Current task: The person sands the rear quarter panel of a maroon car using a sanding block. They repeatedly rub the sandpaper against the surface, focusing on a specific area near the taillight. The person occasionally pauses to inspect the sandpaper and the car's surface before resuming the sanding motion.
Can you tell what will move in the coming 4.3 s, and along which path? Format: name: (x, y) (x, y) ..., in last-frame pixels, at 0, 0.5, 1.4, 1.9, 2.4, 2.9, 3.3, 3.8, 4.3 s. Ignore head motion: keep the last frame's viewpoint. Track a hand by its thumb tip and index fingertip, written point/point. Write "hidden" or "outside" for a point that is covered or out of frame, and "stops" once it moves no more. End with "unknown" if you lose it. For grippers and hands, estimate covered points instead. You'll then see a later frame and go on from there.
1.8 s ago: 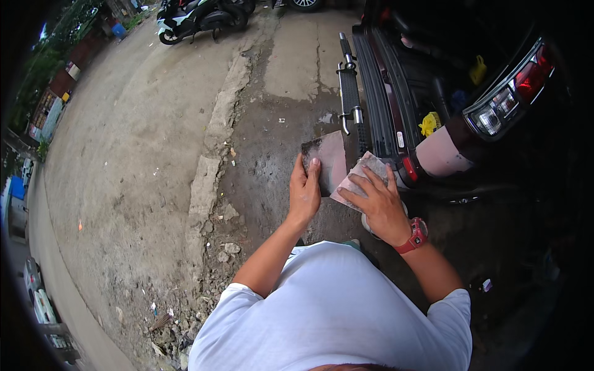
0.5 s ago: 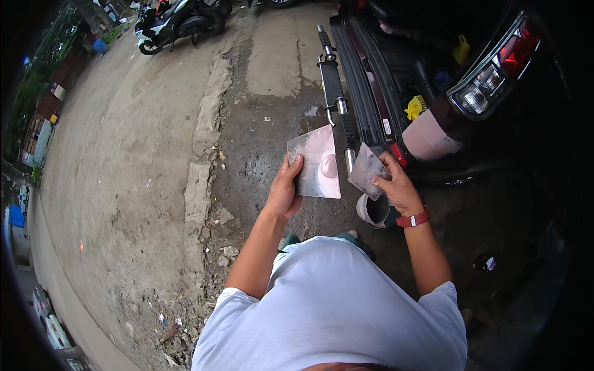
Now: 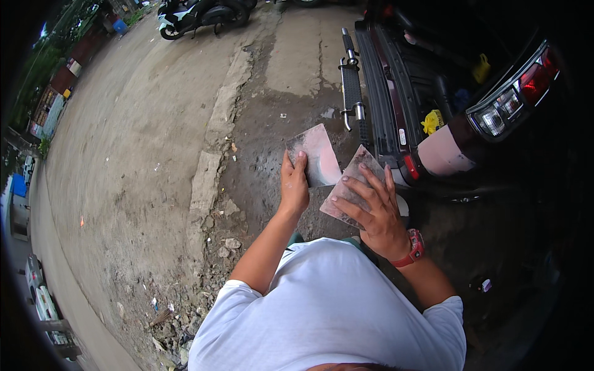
metal plate with pink filler: (315, 157) (319, 155) (359, 162) (403, 197) (412, 160) (394, 134) (391, 138) (407, 137) (391, 136)
pink-stained metal spreader: (355, 187) (377, 170) (385, 186) (442, 209) (430, 188) (411, 165) (416, 154) (411, 158) (415, 203)
left hand: (303, 151)/(304, 144) (304, 149)/(307, 141) (350, 154)/(350, 147) (406, 183)/(403, 180) (411, 154)/(400, 148) (393, 121)/(396, 123) (392, 128)/(395, 128) (407, 127)/(412, 128) (392, 124)/(394, 131)
right hand: (363, 209)/(336, 198) (381, 187)/(356, 172) (387, 199)/(388, 172) (448, 206)/(447, 190) (419, 198)/(415, 184) (407, 183)/(410, 156) (399, 163)/(399, 139) (396, 168)/(413, 146) (414, 210)/(424, 208)

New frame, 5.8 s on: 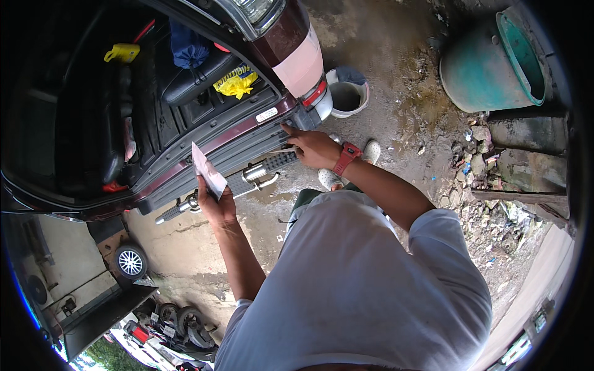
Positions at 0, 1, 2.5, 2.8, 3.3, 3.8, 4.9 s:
metal plate with pink filler: (208, 172) (242, 174) (239, 153) (261, 176) (259, 180) (264, 176) (258, 183)
pink-stained metal spreader: (283, 149) (293, 122) (332, 128) (320, 86) (299, 72) (314, 52) (311, 62)
left hand: (199, 178)/(204, 166) (228, 183)/(231, 171) (228, 159)/(233, 149) (249, 178)/(256, 170) (247, 182)/(254, 174) (251, 177)/(258, 170) (245, 183)/(253, 176)
right hand: (296, 147)/(288, 139) (310, 123)/(293, 111) (339, 137)/(326, 113) (326, 76)/(315, 65) (291, 77)/(299, 58) (307, 58)/(311, 42) (298, 93)/(286, 79)

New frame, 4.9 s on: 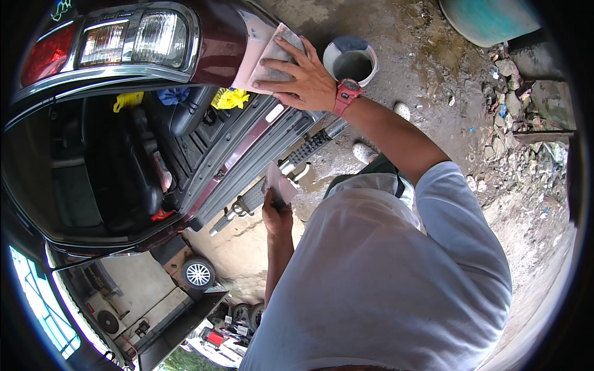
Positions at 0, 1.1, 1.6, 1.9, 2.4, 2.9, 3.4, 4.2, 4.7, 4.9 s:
metal plate with pink filler: (279, 185) (280, 187) (276, 184) (277, 187) (282, 168) (272, 152) (281, 146) (115, 35) (124, 16) (128, 18)
pink-stained metal spreader: (277, 59) (264, 54) (279, 65) (287, 65) (325, 126) (302, 185) (326, 117) (341, 80) (270, 54) (286, 55)
left hand: (266, 190)/(273, 180) (267, 191)/(274, 181) (265, 189)/(271, 180) (264, 192)/(270, 183) (265, 171)/(265, 160) (261, 163)/(260, 150) (265, 150)/(262, 137) (95, 29)/(120, 10) (109, 2)/outside (113, 2)/outside
right hand: (278, 94)/(256, 88) (273, 82)/(250, 83) (281, 95)/(262, 94) (292, 93)/(272, 92) (334, 140)/(316, 121) (324, 198)/(287, 205) (350, 139)/(302, 138) (343, 89)/(347, 54) (271, 78)/(251, 82) (292, 75)/(266, 84)

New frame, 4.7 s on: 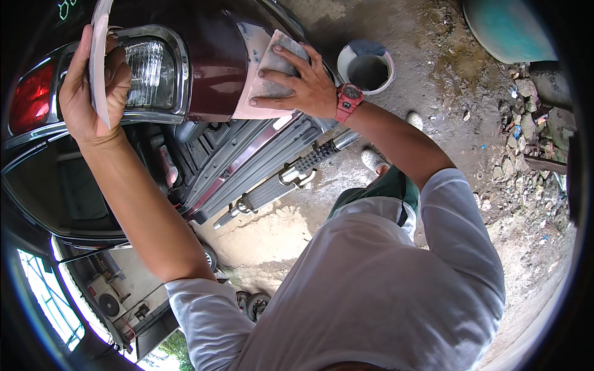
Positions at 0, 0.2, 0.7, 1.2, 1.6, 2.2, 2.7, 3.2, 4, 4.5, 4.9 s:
metal plate with pink filler: (99, 58) (106, 56) (108, 58) (99, 60) (93, 55) (103, 46) (91, 54) (102, 41) (108, 36) (105, 45) (114, 37)
pink-stained metal spreader: (277, 72) (295, 74) (287, 58) (275, 59) (292, 64) (274, 49) (288, 61) (301, 53) (271, 39) (273, 90) (268, 109)
left hand: (80, 42)/(106, 23) (85, 39)/(115, 17) (85, 40)/(113, 15) (79, 49)/(107, 22) (79, 53)/(102, 18) (82, 42)/(110, 19) (78, 51)/(99, 24) (82, 45)/(108, 19) (91, 34)/(106, 31) (86, 42)/(104, 27) (90, 36)/(117, 19)
right hand: (278, 98)/(255, 105) (300, 95)/(272, 108) (294, 80)/(270, 96) (287, 76)/(263, 94) (301, 80)/(280, 97) (291, 63)/(260, 76) (295, 79)/(274, 84) (310, 68)/(284, 49) (286, 51)/(260, 35) (282, 109)/(258, 70) (270, 128)/(251, 92)

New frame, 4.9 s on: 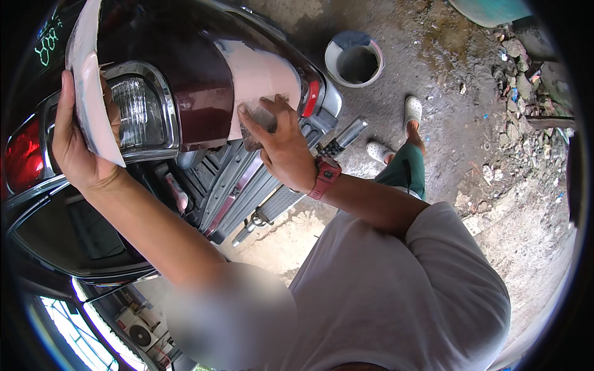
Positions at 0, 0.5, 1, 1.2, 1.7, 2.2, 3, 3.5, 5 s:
metal plate with pink filler: (89, 85) (179, 159) (280, 191) (278, 179) (307, 168) (86, 147) (61, 103) (59, 105) (47, 98)
pink-stained metal spreader: (263, 123) (323, 146) (330, 194) (301, 242) (353, 108) (322, 75) (256, 44) (243, 40) (260, 110)
left hand: (65, 89)/(88, 66) (142, 175)/(148, 142) (265, 204)/(261, 187) (271, 193)/(269, 177) (289, 169)/(290, 154) (60, 169)/(68, 138) (48, 108)/(55, 101) (46, 115)/(55, 104) (38, 110)/(50, 96)
right hand: (269, 142)/(241, 111) (336, 163)/(312, 135) (345, 218)/(319, 221) (332, 247)/(290, 266) (383, 138)/(322, 134) (333, 88)/(306, 57) (272, 57)/(240, 44) (257, 52)/(227, 40) (268, 133)/(241, 96)

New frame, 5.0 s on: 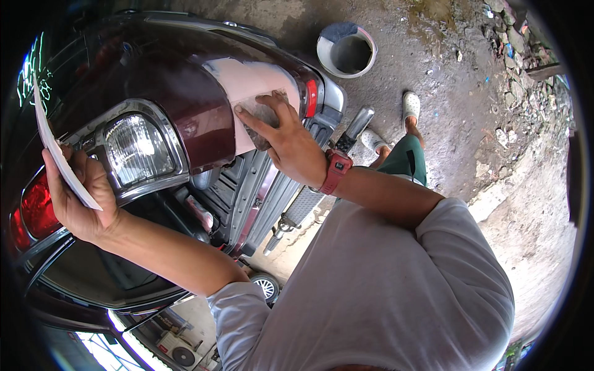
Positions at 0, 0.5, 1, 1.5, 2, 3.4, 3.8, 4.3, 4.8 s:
metal plate with pink filler: (54, 151) (55, 141) (57, 136) (269, 137) (301, 114) (382, 107) (118, 131) (63, 135) (59, 114)
pink-stained metal spreader: (262, 121) (262, 133) (264, 152) (365, 124) (379, 165) (442, 60) (388, 92) (279, 90) (289, 103)
left hand: (47, 163)/(56, 149) (46, 160)/(54, 140) (46, 152)/(54, 129) (242, 143)/(239, 118) (277, 123)/(276, 100) (365, 99)/(356, 80) (90, 164)/(93, 139) (50, 159)/(57, 134) (51, 143)/(53, 118)
right hand: (275, 142)/(240, 111) (272, 153)/(241, 128) (273, 167)/(242, 156) (399, 136)/(356, 106) (401, 197)/(354, 203) (464, 97)/(409, 72) (391, 101)/(373, 66) (290, 102)/(263, 84) (297, 118)/(277, 89)

